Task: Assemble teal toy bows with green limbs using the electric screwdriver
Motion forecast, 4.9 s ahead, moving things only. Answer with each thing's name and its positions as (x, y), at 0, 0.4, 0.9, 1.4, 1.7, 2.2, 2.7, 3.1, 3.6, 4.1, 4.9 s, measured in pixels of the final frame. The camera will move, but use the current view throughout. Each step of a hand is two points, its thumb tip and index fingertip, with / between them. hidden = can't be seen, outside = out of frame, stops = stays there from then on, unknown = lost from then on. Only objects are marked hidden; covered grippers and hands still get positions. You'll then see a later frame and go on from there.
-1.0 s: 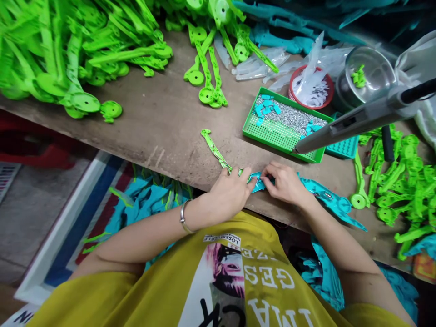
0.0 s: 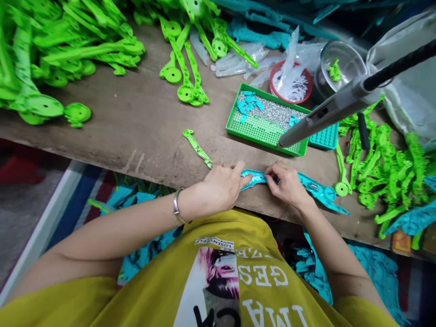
green ribbed limb half: (202, 153) (202, 153) (202, 153) (202, 153) (202, 153) (202, 153) (202, 153) (206, 162) stops
clear curved plastic insert: hidden hidden hidden hidden (134, 116) (161, 177) (186, 165) (195, 165) stops
left hand: (236, 185)/(249, 178) (240, 188)/(249, 178) (216, 125)/(226, 123) (209, 68)/(209, 62) (112, 91)/(104, 82) (158, 149)/(156, 145) (187, 151)/(174, 136) (197, 153)/(185, 136) (198, 156)/(184, 138) (199, 156)/(185, 136) (200, 155)/(189, 136)
right hand: (268, 175)/(266, 178) (270, 178)/(265, 182) (272, 180)/(257, 177) (279, 181)/(271, 174) (240, 169)/(236, 139) (204, 198)/(192, 177) (242, 172)/(238, 160) (236, 168)/(230, 161) (235, 168)/(228, 162) (223, 176)/(220, 168) (220, 182)/(218, 169)

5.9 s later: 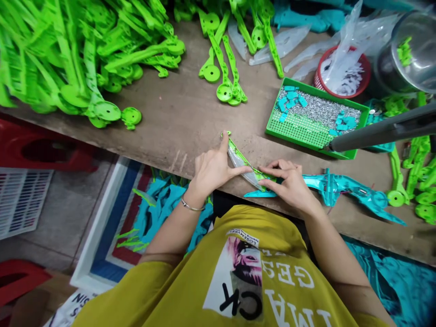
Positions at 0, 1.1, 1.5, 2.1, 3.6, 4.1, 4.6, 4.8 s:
clear curved plastic insert: (240, 165) (244, 151) stops
green limb cover: (223, 72) (227, 77) (246, 156) (240, 155) (239, 154) (250, 166) (247, 158) (248, 158)
left hand: (250, 169)/(227, 134) (243, 116)/(230, 100) (254, 181)/(249, 174) (216, 130)/(219, 118) (229, 134)/(225, 129) (230, 137)/(227, 135) (267, 171)/(255, 164) (266, 170)/(254, 165)
right hand: (259, 180)/(256, 170) (272, 149)/(269, 134) (242, 154)/(236, 140) (243, 168)/(238, 154) (234, 164)/(232, 134) (231, 155)/(237, 158) (247, 154)/(249, 162) (261, 159)/(266, 167)

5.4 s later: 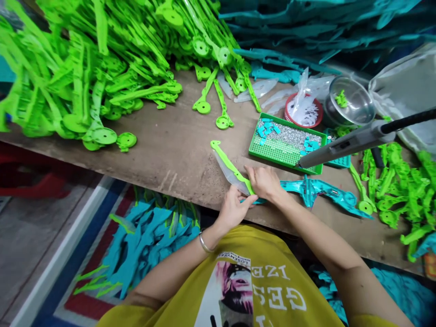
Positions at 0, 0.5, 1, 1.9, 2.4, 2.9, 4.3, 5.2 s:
gray electric screwdriver: (346, 145) (346, 145) (331, 121) (329, 121) (303, 176) (287, 180) (275, 143) (295, 114)
left hand: (261, 196)/(248, 188) (255, 201)/(236, 171) (257, 201)/(249, 174) stops
right hand: (246, 168)/(249, 176) (301, 169)/(334, 165) (292, 120)/(298, 118) (288, 121)/(290, 123) (264, 179)/(268, 170) (253, 186)/(255, 178) (241, 153)/(243, 145) (264, 115)/(269, 110)

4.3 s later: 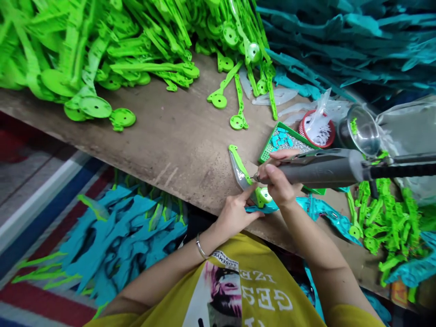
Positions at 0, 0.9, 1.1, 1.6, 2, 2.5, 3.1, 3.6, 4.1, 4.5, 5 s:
teal toy bow body: (311, 206) (311, 206) (311, 206) (311, 206) (311, 206) (311, 206) (329, 217) (352, 232) (380, 249) (396, 256) (342, 233)
clear curved plastic insert: (238, 174) (238, 174) (238, 174) (238, 174) (238, 174) (238, 174) (238, 176) (237, 177) (235, 179) (239, 186) (221, 180)
green limb cover: (245, 174) (245, 174) (245, 174) (245, 174) (245, 174) (245, 174) (243, 175) (241, 177) (238, 179) (241, 182) (224, 177)
gray electric screwdriver: (317, 169) (330, 138) (320, 136) (333, 133) (278, 122) (246, 113) (353, 176) (371, 173) stops
left hand: (261, 214)/(259, 183) (260, 214)/(257, 182) (260, 214)/(257, 182) (262, 215)/(258, 182) (262, 215)/(259, 183) (262, 214)/(258, 183) (261, 210)/(247, 180) unknown
right hand: (267, 166)/(268, 157) (292, 129)/(296, 125) (287, 131)/(290, 128) (292, 127)/(297, 124) (239, 122)/(242, 118) (216, 130)/(225, 131) (301, 179)/(315, 163) (356, 214)/(350, 203) (354, 237)/(353, 231) (374, 209)/(371, 202) (361, 202)/(370, 200)

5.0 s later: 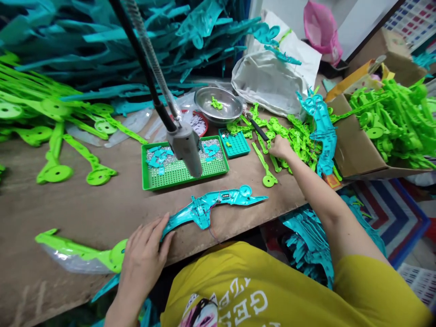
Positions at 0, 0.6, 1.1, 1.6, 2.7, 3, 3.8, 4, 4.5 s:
teal toy bow body: (200, 211) (195, 215) (179, 220) (170, 224) (170, 225) (169, 224) (162, 225) (161, 227) (145, 239)
clear curved plastic insert: (76, 263) (67, 267) (36, 275) (24, 272) (14, 276) (15, 278) (3, 279) outside outside
green limb cover: (89, 253) (78, 257) (50, 264) (38, 260) (29, 264) (31, 265) (18, 266) (5, 278) outside
green ribbed limb half: hidden (269, 184) (251, 191) (244, 193) (244, 196) (243, 195) (234, 195) stops
left hand: (172, 233)/(170, 213) (166, 238)/(166, 217) (146, 243)/(144, 222) (136, 244)/(135, 223) (136, 244)/(133, 222) (136, 242)/(132, 222) (127, 244)/(119, 221) (126, 245)/(122, 222) (213, 255)/(219, 250)
right hand: (270, 149)/(274, 142) (272, 188)/(270, 189) (258, 189)/(247, 192) (250, 187)/(242, 194) (247, 189)/(242, 196) (247, 195)/(237, 196) (237, 231)/(216, 230) (207, 283)/(191, 280) (197, 231)/(195, 221)

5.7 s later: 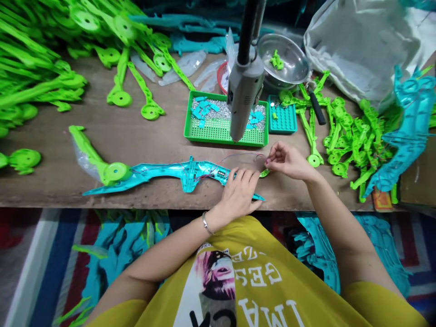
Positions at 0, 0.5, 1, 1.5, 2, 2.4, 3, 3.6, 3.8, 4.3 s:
clear curved plastic insert: (86, 163) (89, 152) stops
green limb cover: (96, 159) (100, 149) (104, 148) stops
green ribbed limb half: (265, 173) (259, 187) stops
left hand: (262, 200)/(261, 173) (259, 216)/(256, 186) (257, 216)/(256, 190) (254, 215)/(261, 188) (253, 212)/(261, 188) (249, 212)/(261, 187) (248, 211)/(257, 193) (248, 211)/(257, 194) (247, 212)/(259, 193) (247, 211)/(263, 187)
right hand: (263, 167)/(271, 157) (258, 184)/(263, 175) (257, 183)/(264, 177) (259, 182)/(263, 177) (259, 181)/(262, 176) (261, 184)/(262, 176) (263, 188)/(261, 178) (259, 183)/(261, 171) stops

